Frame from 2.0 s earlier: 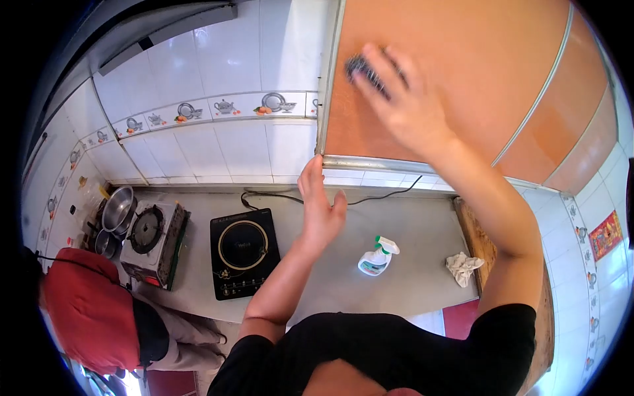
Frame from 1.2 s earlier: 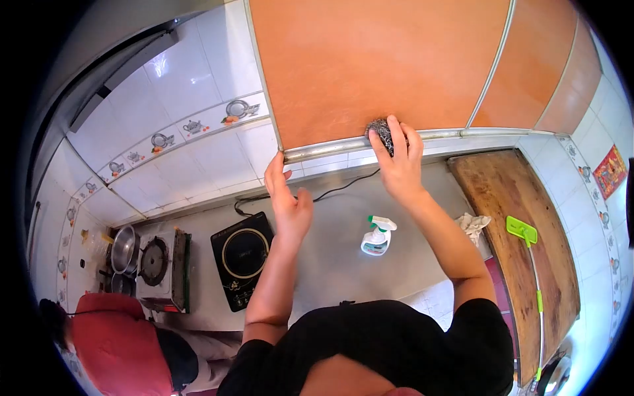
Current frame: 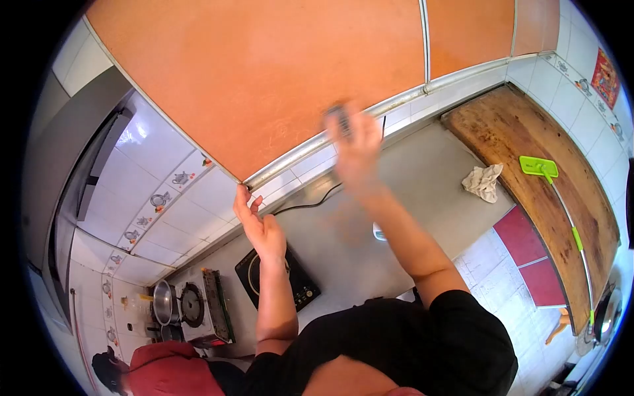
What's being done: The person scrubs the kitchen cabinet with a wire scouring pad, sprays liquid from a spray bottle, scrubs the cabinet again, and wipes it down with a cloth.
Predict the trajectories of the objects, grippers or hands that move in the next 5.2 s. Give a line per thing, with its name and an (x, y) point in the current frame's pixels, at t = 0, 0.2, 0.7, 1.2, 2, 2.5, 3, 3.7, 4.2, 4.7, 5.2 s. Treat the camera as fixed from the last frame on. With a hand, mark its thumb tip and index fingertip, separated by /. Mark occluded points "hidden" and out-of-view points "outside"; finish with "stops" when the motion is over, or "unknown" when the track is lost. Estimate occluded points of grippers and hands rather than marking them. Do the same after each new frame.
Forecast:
steel wire scouring pad: (340, 120) (298, 146) (379, 107) (364, 108) (387, 84) (377, 92) (405, 96) (425, 36) (421, 25) (346, 82) (351, 78)
right hand: (335, 139)/(327, 116) (310, 153)/(303, 133) (370, 125)/(367, 103) (368, 123)/(364, 100) (398, 95)/(396, 75) (384, 107)/(380, 87) (403, 111)/(403, 92) (426, 56)/(423, 34) (424, 46)/(416, 21) (355, 104)/(341, 81) (360, 97)/(344, 75)

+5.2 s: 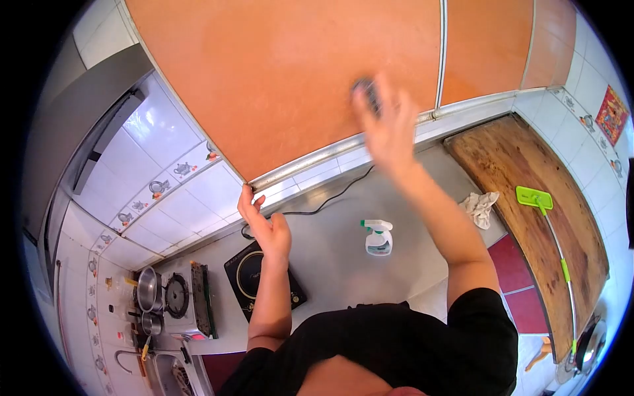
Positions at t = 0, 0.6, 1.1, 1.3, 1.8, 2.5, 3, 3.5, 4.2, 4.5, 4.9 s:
steel wire scouring pad: (368, 96) (296, 166) (279, 170) (252, 177) (253, 182) (212, 172) (230, 196) (197, 152) hidden hidden hidden
left hand: (271, 216)/(246, 185) (269, 218)/(243, 186) (263, 221)/(243, 186) (264, 221)/(242, 186) (272, 238)/(252, 207) (295, 270)/(279, 244) (296, 276)/(282, 251) (298, 279)/(284, 255) (291, 274)/(278, 251) (292, 266)/(280, 244) (289, 266)/(276, 244)
right hand: (373, 116)/(361, 93) (304, 177)/(284, 165) (286, 185)/(269, 174) (271, 191)/(252, 182) (271, 190)/(258, 181) (237, 182)/(228, 170) (249, 203)/(242, 196) (230, 174)/(229, 167) unknown

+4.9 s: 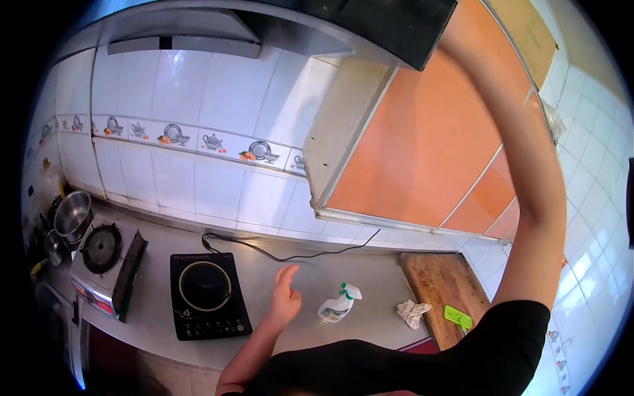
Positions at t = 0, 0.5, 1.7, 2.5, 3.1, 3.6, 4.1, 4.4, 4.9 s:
steel wire scouring pad: hidden hidden (361, 282) (371, 323) stops
white spray bottle with green nozzle: (338, 305) (338, 305) (338, 305) (344, 303) (303, 316) (292, 303) (349, 235) (453, 95) (452, 48)
left hand: (293, 292)/(297, 267) (289, 293)/(291, 269) (289, 330)/(287, 313) (327, 346)/(324, 331) (297, 346)/(276, 309) (282, 342)/(274, 288) (346, 285)/(328, 217) (325, 295)/(328, 262) (303, 308)/(308, 286)
right hand: (402, 37)/(402, 35) (406, 39)/(408, 37) (360, 282)/(365, 278) (348, 304)/(346, 293) (303, 301)/(302, 294) (285, 288)/(300, 265) (339, 207)/(359, 169) (434, 44)/(436, 42) (425, 8)/(426, 10)

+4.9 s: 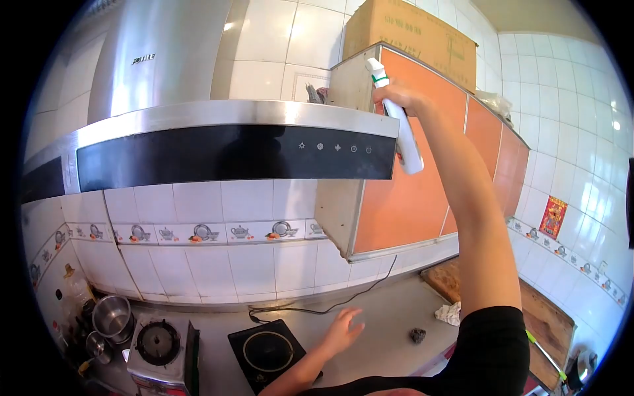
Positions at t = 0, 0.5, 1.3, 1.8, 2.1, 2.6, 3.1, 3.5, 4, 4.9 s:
white spray bottle with green nozzle: (398, 121) (393, 100) (385, 192) (346, 210) (340, 194) (337, 201) (340, 248) (338, 280) (323, 226) (331, 288)
left hand: (363, 326)/(361, 310) (359, 328)/(357, 312) (367, 344)/(364, 329) (358, 238)/(342, 224) (332, 227)/(319, 212) (333, 235)/(318, 220) (333, 279)/(321, 264) (335, 308)/(327, 296) (321, 256)/(311, 243) (335, 319)/(325, 307)
right hand: (374, 99)/(374, 97) (369, 77)/(375, 79) (372, 132)/(374, 132) (338, 175)/(345, 171) (326, 166)/(342, 155) (325, 175)/(333, 171) (326, 229)/(334, 222) (324, 264)/(330, 258) (313, 204)/(320, 203) (323, 278)/(329, 272)

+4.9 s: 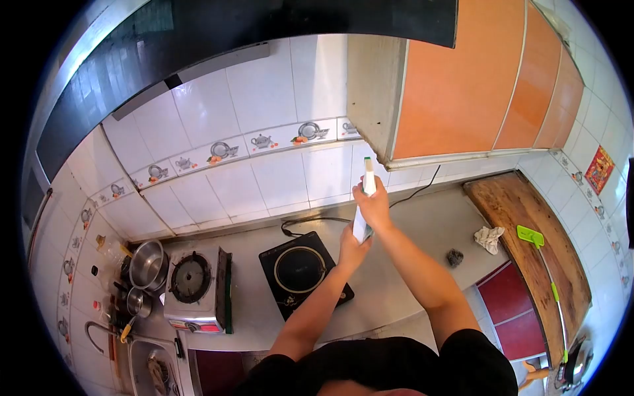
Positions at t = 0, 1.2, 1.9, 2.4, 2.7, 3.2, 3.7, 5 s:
steel wire scouring pad: (454, 257) (454, 257) (454, 257) (453, 257) (492, 189) (456, 160) (473, 161) (443, 163)
white spray bottle with green nozzle: (365, 205) (397, 242) (431, 239) stops
left hand: (369, 238)/(359, 223) (386, 271)/(374, 252) (424, 244)/(416, 229) (445, 194)/(444, 173) (427, 184)/(425, 163) (413, 183)/(414, 165) (409, 185)/(411, 168) (400, 188)/(404, 168)
right hand: (356, 189)/(363, 182) (392, 231)/(397, 228) (422, 243)/(425, 231) (449, 263)/(450, 253) (487, 193)/(491, 183) (451, 169)/(452, 162) (471, 169)/(476, 157) (440, 172)/(441, 161)

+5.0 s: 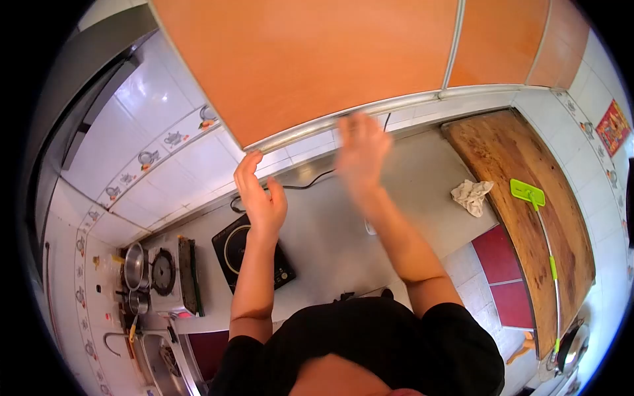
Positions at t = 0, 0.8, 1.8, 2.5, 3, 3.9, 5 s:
steel wire scouring pad: (352, 122) (257, 159) (310, 183) (452, 100) (449, 100) (426, 214) (426, 214)
off-white cloth: (472, 196) (472, 196) (472, 196) (472, 196) (472, 196) (473, 194) (522, 17)
left hand: (266, 181)/(259, 155) (249, 190)/(225, 155) (285, 185)/(287, 177) (310, 161)/(300, 135) (320, 162)/(312, 135) (375, 180)/(369, 159) (456, 108)/(451, 91)
right hand: (343, 138)/(343, 120) (262, 171)/(252, 154) (311, 199)/(311, 176) (454, 109)/(456, 95) (451, 109)/(450, 96) (453, 201)/(458, 187) (529, 0)/outside

